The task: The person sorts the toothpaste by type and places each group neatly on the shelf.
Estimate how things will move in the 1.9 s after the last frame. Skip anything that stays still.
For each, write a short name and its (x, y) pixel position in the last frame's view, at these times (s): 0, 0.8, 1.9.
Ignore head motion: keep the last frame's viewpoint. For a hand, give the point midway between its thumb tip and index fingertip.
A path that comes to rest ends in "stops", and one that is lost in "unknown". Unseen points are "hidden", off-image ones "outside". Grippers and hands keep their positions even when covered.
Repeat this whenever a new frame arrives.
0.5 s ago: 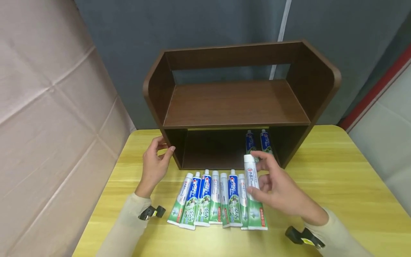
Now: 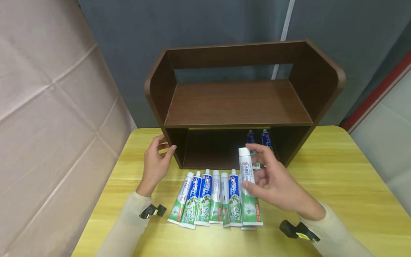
white and green toothpaste tube: (249, 187) (237, 174) (219, 143)
right hand: (245, 167) (234, 153) (218, 120)

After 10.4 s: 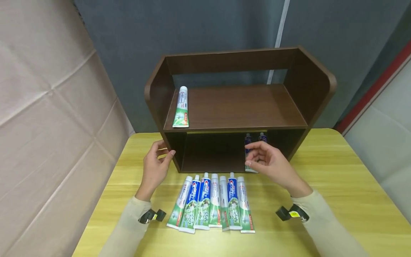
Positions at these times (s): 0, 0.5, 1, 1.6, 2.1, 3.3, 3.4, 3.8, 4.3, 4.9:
white and green toothpaste tube: (244, 204) (244, 204) (244, 204) (244, 204) (244, 204) (245, 204) (245, 203) (248, 200) (251, 193) (252, 185)
right hand: (246, 157) (249, 170) (248, 180) (246, 186) (243, 188) (242, 191) (242, 190) (245, 185) (249, 176) (250, 166)

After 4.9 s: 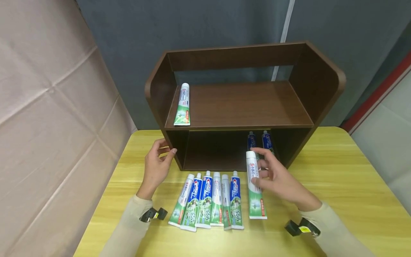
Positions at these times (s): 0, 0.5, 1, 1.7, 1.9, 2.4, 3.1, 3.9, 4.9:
white and green toothpaste tube: (254, 186) (253, 184) (253, 184) (250, 181) (250, 180) (246, 175) (242, 167) (238, 159) (233, 148)
right hand: (252, 166) (252, 163) (252, 162) (250, 157) (249, 156) (246, 151) (241, 142) (236, 136) (232, 124)

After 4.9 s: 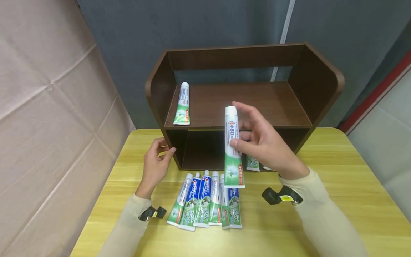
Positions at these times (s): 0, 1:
white and green toothpaste tube: (233, 148) (222, 129)
right hand: (232, 124) (222, 104)

